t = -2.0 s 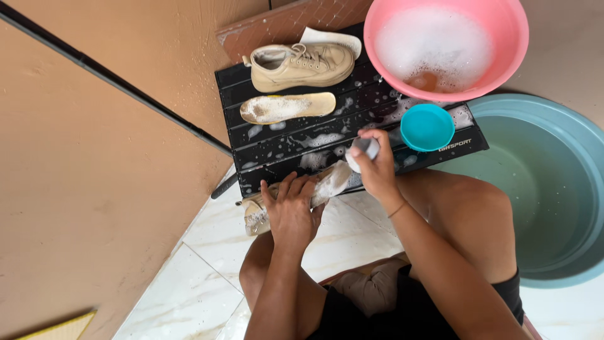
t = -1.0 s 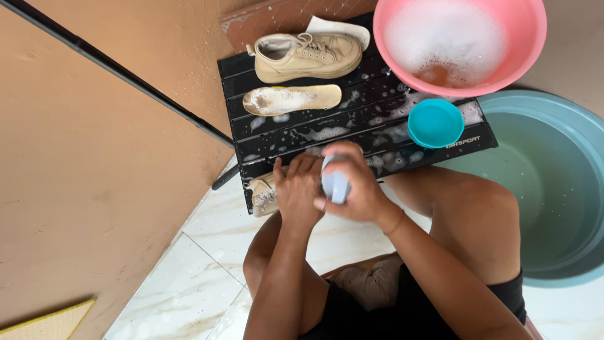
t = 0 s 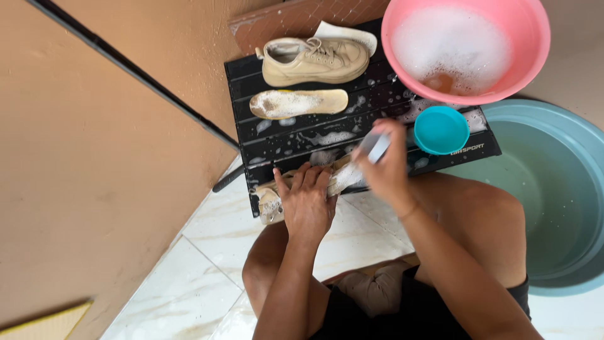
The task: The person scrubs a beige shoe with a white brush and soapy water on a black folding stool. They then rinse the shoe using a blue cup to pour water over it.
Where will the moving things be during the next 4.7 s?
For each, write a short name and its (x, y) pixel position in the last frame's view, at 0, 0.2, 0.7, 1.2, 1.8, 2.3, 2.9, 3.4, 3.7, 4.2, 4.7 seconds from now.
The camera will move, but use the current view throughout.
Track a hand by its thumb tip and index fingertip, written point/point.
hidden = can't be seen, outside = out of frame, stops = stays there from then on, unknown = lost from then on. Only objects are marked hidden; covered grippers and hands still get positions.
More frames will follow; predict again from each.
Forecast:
white scrub brush: (373, 148) (355, 173) (376, 148) (365, 158) (369, 155) (371, 157) (373, 158) (347, 189) (352, 179) (375, 159) (367, 156)
right hand: (352, 158)/(371, 139) (335, 187)/(351, 162) (360, 142)/(374, 131) (341, 162)/(361, 134) (344, 160)/(367, 137) (349, 161)/(368, 145) (351, 164)/(370, 148) (326, 214)/(338, 189) (330, 201)/(344, 177) (356, 159)/(376, 149) (346, 157)/(364, 143)

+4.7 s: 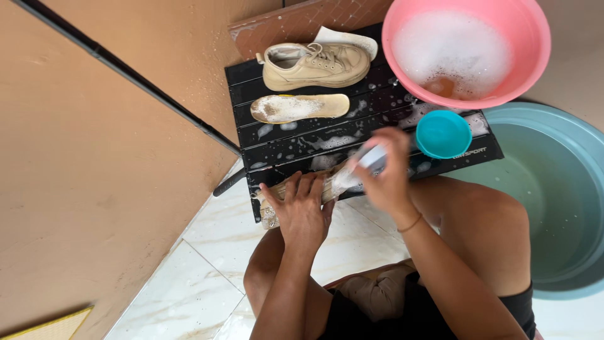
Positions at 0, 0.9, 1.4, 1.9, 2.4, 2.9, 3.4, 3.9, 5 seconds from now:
white scrub brush: (369, 159) (371, 152) (346, 185) (365, 157) (359, 160) (347, 188) (362, 169) (373, 158) (344, 198)
right hand: (347, 160)/(366, 146) (351, 153)/(368, 140) (326, 209)/(336, 180) (342, 162)/(362, 146) (339, 165)/(354, 149) (324, 204)/(337, 183) (339, 177)/(359, 162) (354, 161)/(372, 151) (321, 217)/(330, 192)

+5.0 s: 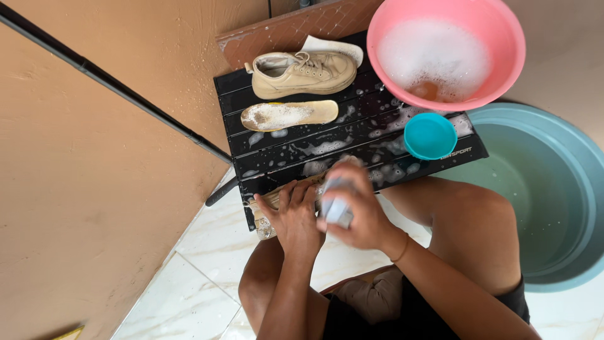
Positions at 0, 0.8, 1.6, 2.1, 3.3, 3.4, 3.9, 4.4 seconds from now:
white scrub brush: (336, 203) (361, 159) (332, 193) (329, 184) (355, 156) (331, 195) (361, 159) (355, 170)
soapy beige shoe: (300, 198) (312, 194) (299, 201) (297, 199) (314, 191) (306, 194) (312, 192) (313, 191)
left hand: (317, 205)/(315, 191) (318, 209)/(310, 177) (315, 208)/(308, 181) (316, 210)/(306, 185) stops
right hand: (315, 222)/(323, 197) (344, 161)/(357, 144) (313, 213)/(318, 184) (310, 197)/(312, 172) (338, 158)/(348, 141) (313, 212)/(314, 189) (344, 165)/(356, 148) (335, 181)/(347, 165)

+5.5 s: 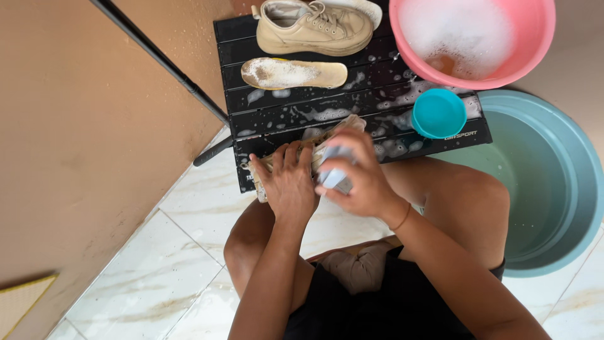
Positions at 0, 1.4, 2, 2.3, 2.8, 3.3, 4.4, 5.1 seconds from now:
white scrub brush: (335, 169) (335, 166) (332, 170) (346, 155) (375, 120) (335, 156) (363, 121) (323, 163)
right hand: (314, 187)/(321, 169) (313, 188)/(323, 160) (310, 189)/(317, 164) (324, 172)/(339, 148) (356, 127)/(370, 102) (312, 175)/(322, 139) (344, 127)/(358, 101) (303, 181)/(308, 148)

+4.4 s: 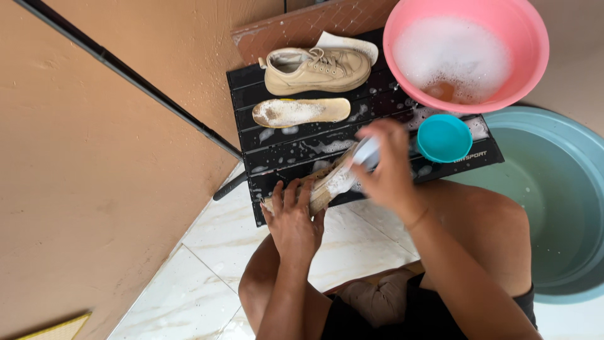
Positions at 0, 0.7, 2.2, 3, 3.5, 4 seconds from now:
white scrub brush: (365, 152) (330, 194) (326, 199) (364, 152) (363, 132) (344, 194)
right hand: (348, 159)/(358, 134) (312, 213)/(315, 182) (312, 214)/(312, 191) (350, 160)/(359, 141) (345, 137)/(357, 116) (328, 211)/(328, 193)

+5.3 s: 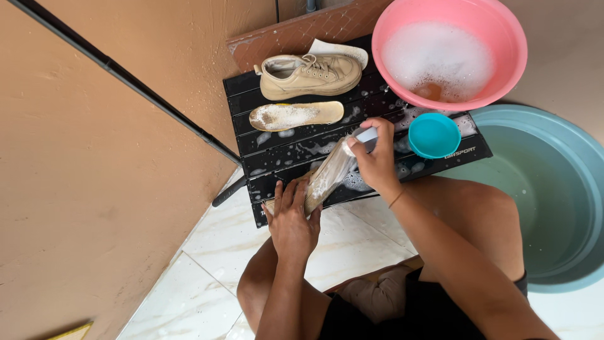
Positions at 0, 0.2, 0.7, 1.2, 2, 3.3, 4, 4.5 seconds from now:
white scrub brush: (362, 140) (336, 185) (337, 186) (325, 205) (330, 174) (430, 77) (422, 73) (335, 174)
soapy beige shoe: (319, 183) (314, 185) (315, 185) (318, 182) (310, 190) (337, 168) (339, 166) (320, 177)
left hand: (320, 210)/(307, 181) (319, 210)/(307, 182) (319, 208)/(306, 181) (315, 212)/(306, 182) (320, 211)/(303, 180) (335, 200)/(325, 169) (336, 196)/(326, 167) (334, 198)/(319, 170)
right hand: (351, 141)/(364, 129) (318, 202)/(326, 185) (317, 197)/(334, 184) (306, 218)/(316, 206) (320, 186)/(320, 164) (416, 92)/(426, 76) (412, 75)/(415, 59) (328, 192)/(315, 159)

